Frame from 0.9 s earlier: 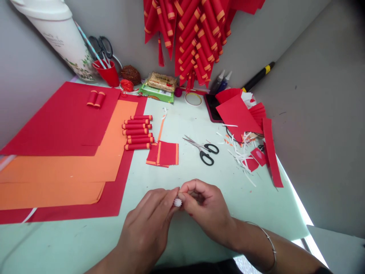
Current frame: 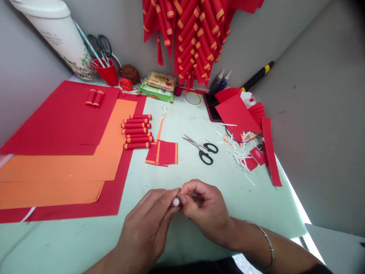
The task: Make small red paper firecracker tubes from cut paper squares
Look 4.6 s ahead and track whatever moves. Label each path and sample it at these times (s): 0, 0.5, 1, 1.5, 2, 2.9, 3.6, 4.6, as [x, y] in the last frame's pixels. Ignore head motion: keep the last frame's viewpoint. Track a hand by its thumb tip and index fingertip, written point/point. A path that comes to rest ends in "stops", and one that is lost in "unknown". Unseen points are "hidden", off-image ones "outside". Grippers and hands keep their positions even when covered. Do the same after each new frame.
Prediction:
red paper tube with orange bands: [177, 198] [174, 196] [178, 200] [171, 198] [159, 189] hidden [164, 187] [156, 189]
red glue stick with white end: [176, 202] [172, 197] [178, 204] [170, 197] [152, 182] hidden [158, 188] [138, 176]
thin white tape backing strip: hidden hidden hidden [176, 197] [168, 195] [178, 216] [176, 206] [175, 204]
left hand: [174, 204]/[186, 195] [172, 202]/[182, 198] [172, 203]/[184, 193] [170, 201]/[180, 192] [160, 190]/[164, 188] unknown
right hand: [180, 199]/[181, 201] [182, 201]/[182, 203] [177, 199]/[181, 202] [179, 205]/[181, 204] [178, 209]/[177, 208] [175, 205]/[188, 212] [175, 209]/[164, 192] [159, 215]/[169, 192]

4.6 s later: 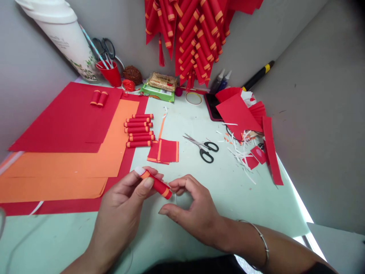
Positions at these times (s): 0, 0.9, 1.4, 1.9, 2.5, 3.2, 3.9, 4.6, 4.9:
red paper tube with orange bands: [157, 185] [163, 193] [165, 191] [170, 189] [174, 194] [175, 191] [170, 188] stops
red glue stick with white end: [140, 172] [146, 177] [148, 177] [150, 179] [151, 193] [153, 191] [147, 193] [147, 196] [148, 192]
thin white tape backing strip: [176, 200] hidden hidden hidden [183, 212] stops
left hand: [153, 177]/[156, 174] [158, 182]/[162, 182] [159, 183]/[163, 182] [161, 184]/[164, 179] [167, 195]/[168, 192] [170, 193]/[169, 187] [166, 193]/[166, 183] [169, 194]/[170, 182] [168, 193]/[165, 179]
right hand: [160, 210]/[170, 188] [170, 207]/[170, 205] [173, 207]/[169, 193] [181, 201]/[175, 190] [178, 200]/[176, 192] [178, 198]/[174, 186] [179, 195]/[181, 185] [179, 196]/[180, 186] [180, 193]/[182, 184]

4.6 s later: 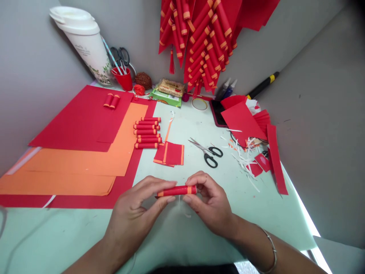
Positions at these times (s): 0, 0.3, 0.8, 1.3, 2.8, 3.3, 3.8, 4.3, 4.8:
red paper tube with orange bands: [177, 190] [177, 189] [178, 189] [177, 191] [174, 189] [176, 190] [177, 194] [172, 192] [167, 186]
red glue stick with white end: [155, 195] [155, 191] [156, 192] [195, 190] [191, 185] [193, 184] [195, 191] [187, 188] [190, 178]
left hand: [175, 195]/[176, 183] [175, 194]/[172, 180] [172, 194]/[172, 187] [173, 195]/[176, 188] [174, 192]/[174, 188] [176, 192]/[175, 190] [176, 199]/[178, 193] [175, 196]/[181, 191] [169, 192]/[175, 182]
right hand: [185, 198]/[187, 187] [186, 195]/[188, 186] [185, 194]/[188, 188] [181, 200]/[186, 186] [185, 194]/[184, 182] [189, 190]/[189, 183] [184, 198]/[184, 193] [186, 192]/[182, 184] [205, 173]/[201, 171]

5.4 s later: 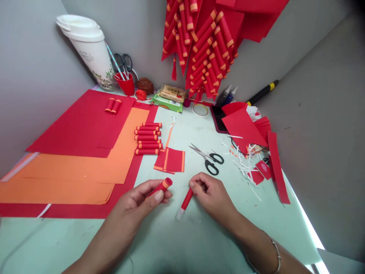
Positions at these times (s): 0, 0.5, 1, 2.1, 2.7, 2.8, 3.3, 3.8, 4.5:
red paper tube with orange bands: [160, 188] [166, 194] [172, 203] [164, 192] [156, 185] [156, 185] [158, 189] stops
black-handled scissors: [207, 158] [207, 158] [207, 158] [207, 160] [191, 184] [188, 188] [186, 193] stops
left hand: [161, 190]/[164, 187] [174, 198]/[174, 191] [180, 204]/[181, 197] [168, 194]/[168, 184] [160, 186]/[157, 181] [159, 185]/[157, 180] [162, 189]/[161, 182] [160, 189]/[159, 183] [157, 190]/[158, 183]
right hand: [192, 184]/[191, 189] [184, 202]/[184, 189] [182, 204]/[179, 196] [214, 167]/[212, 156] [201, 197]/[188, 176] [199, 202]/[184, 182] [197, 207]/[181, 187] [197, 205]/[182, 188] [199, 204]/[184, 188]

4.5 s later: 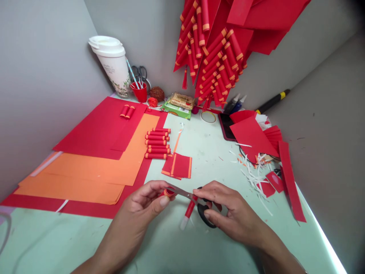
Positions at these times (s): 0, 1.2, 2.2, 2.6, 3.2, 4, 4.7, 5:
red paper tube with orange bands: [168, 194] [169, 190] [168, 190] [167, 193] [171, 203] [181, 205] [180, 204] [182, 202]
black-handled scissors: [196, 200] [202, 193] [204, 193] [219, 166] [221, 170] stops
left hand: [165, 194]/[166, 187] [162, 193]/[167, 188] [163, 190]/[168, 188] [164, 188]/[172, 190] [179, 206]/[182, 200] [187, 210]/[189, 201] [184, 207]/[185, 199] [183, 206]/[184, 198]
right hand: [206, 212]/[192, 193] [214, 208]/[198, 189] [213, 204]/[198, 189] [222, 176]/[220, 163] [212, 189]/[207, 187] [191, 204]/[193, 209] [192, 205]/[192, 207] [194, 201]/[195, 206]

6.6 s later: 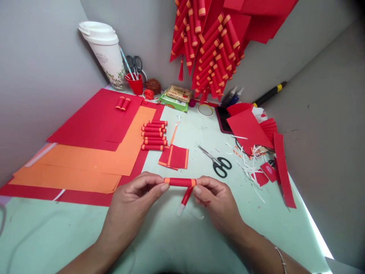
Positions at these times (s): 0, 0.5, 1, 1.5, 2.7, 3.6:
red paper tube with orange bands: [180, 182] [181, 183] [181, 182] [183, 180] [177, 192] [175, 188]
left hand: [169, 183]/[165, 186] [170, 185]/[166, 188] [168, 183]/[165, 187] [171, 186]/[168, 186] [178, 196]/[179, 191] [180, 190]/[178, 189]
right hand: [193, 187]/[190, 190] [191, 189]/[192, 188] [192, 191]/[193, 187] [193, 183]/[192, 187] [185, 187]/[185, 195] [174, 204]/[179, 200]

